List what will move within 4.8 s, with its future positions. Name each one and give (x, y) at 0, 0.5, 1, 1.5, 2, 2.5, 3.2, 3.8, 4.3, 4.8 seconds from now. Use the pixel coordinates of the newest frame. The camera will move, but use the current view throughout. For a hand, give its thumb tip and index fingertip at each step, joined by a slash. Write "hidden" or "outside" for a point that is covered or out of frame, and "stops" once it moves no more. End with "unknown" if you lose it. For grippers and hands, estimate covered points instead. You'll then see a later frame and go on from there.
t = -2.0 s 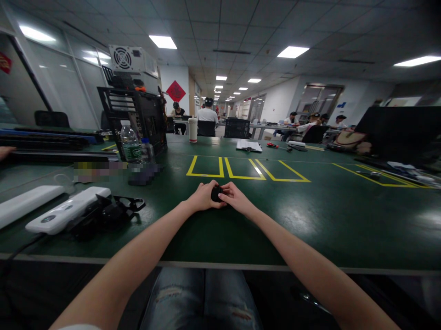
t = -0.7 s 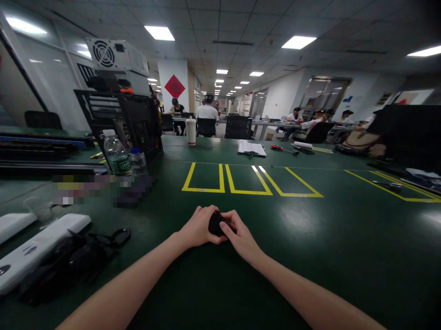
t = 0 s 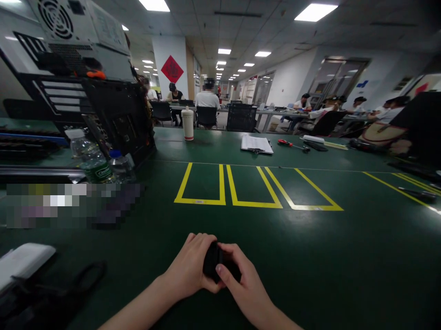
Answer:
small black cylindrical part: (214, 261) (213, 262) (213, 266) (212, 270) (213, 268) (213, 269) (212, 269) stops
left hand: (220, 284)/(219, 243) (219, 282)/(221, 243) (220, 286)/(219, 247) (223, 292)/(220, 253) (224, 296)/(220, 255) (224, 293)/(219, 252) (222, 292)/(218, 252) (223, 292)/(218, 254) (223, 289)/(218, 252) (223, 296)/(219, 257)
right hand: (221, 266)/(217, 249) (221, 269)/(217, 255) (219, 282)/(216, 261) (218, 278)/(215, 260) (220, 275)/(217, 254) (222, 275)/(216, 264) (219, 278)/(215, 264) (220, 285)/(215, 268) stops

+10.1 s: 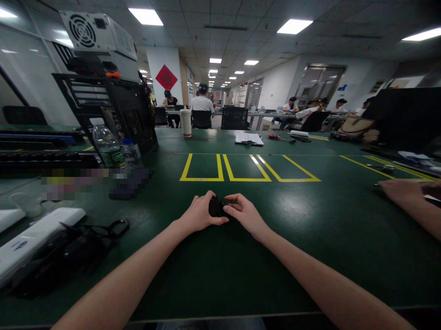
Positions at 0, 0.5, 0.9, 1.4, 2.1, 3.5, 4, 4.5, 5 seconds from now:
right hand: (227, 207)/(227, 199) (223, 210)/(220, 202) (224, 206)/(221, 203) (224, 204)/(221, 200) (223, 206)/(220, 201) (224, 211)/(219, 202) (224, 212)/(220, 200) (223, 213)/(219, 203) (223, 214)/(217, 206)

